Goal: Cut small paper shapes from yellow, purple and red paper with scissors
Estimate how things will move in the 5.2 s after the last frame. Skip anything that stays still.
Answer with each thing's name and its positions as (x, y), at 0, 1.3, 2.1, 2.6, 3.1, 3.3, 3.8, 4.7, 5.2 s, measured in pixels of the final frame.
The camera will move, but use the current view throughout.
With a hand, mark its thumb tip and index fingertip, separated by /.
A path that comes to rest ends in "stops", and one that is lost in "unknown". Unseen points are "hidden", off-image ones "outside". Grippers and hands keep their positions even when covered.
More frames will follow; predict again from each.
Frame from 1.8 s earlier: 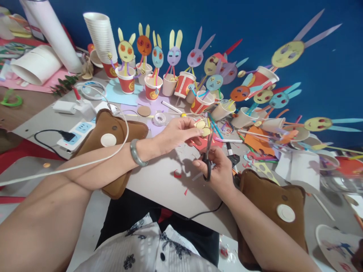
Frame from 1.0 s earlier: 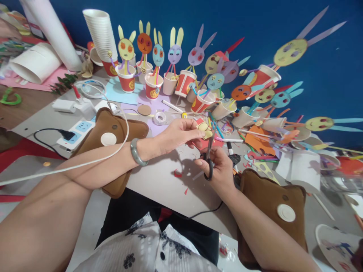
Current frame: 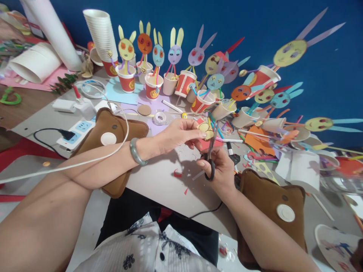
left hand: (207, 133)/(199, 137) (203, 129)/(198, 133) (202, 127)/(195, 130) (206, 131)/(200, 136) (204, 136)/(198, 137) (204, 136)/(198, 138) (204, 136)/(197, 138) (203, 136)/(195, 136) (203, 138)/(197, 139)
right hand: (195, 159)/(203, 154) (192, 161)/(202, 156) (191, 163)/(202, 158) (191, 162)/(202, 157) (189, 164)/(202, 157) (190, 163)/(202, 157) (191, 164)/(202, 158) (192, 166)/(204, 158) (191, 167)/(204, 159)

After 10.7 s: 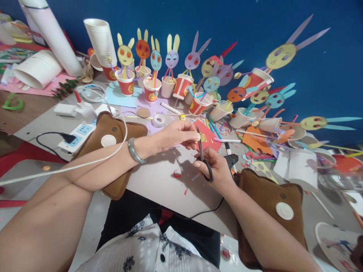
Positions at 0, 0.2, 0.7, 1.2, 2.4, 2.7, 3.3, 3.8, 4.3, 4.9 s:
black-handled scissors: (202, 157) (203, 156) (225, 151) (228, 150) (207, 156) stops
yellow paper piece with drawn outline: (203, 138) (203, 140) (201, 147) (200, 153) (204, 136) stops
small yellow paper circle: (197, 137) (197, 136) (178, 160) stops
left hand: (199, 138)/(196, 138) (199, 136)/(195, 137) (193, 156)/(188, 156) (203, 137)/(197, 151) (212, 136)/(201, 141) (211, 136)/(200, 142) (207, 138)/(199, 140) stops
right hand: (190, 161)/(201, 160) (194, 160)/(201, 159) (205, 151)/(214, 147) (204, 151)/(216, 145) (192, 164)/(199, 157) (191, 163)/(199, 157) (192, 163)/(199, 156) (192, 164)/(200, 158) stops

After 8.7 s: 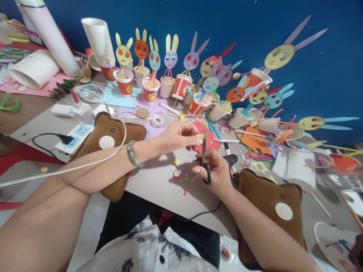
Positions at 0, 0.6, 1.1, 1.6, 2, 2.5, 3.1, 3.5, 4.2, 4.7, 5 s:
left hand: (204, 142)/(197, 142) (203, 142)/(197, 142) (204, 140)/(196, 141) (203, 138)/(195, 139) (201, 136)/(195, 137) (201, 135)/(195, 136) (200, 134)/(194, 133) (201, 133)/(194, 134) (202, 141)/(195, 140) (203, 141)/(194, 140) (202, 137)/(195, 139)

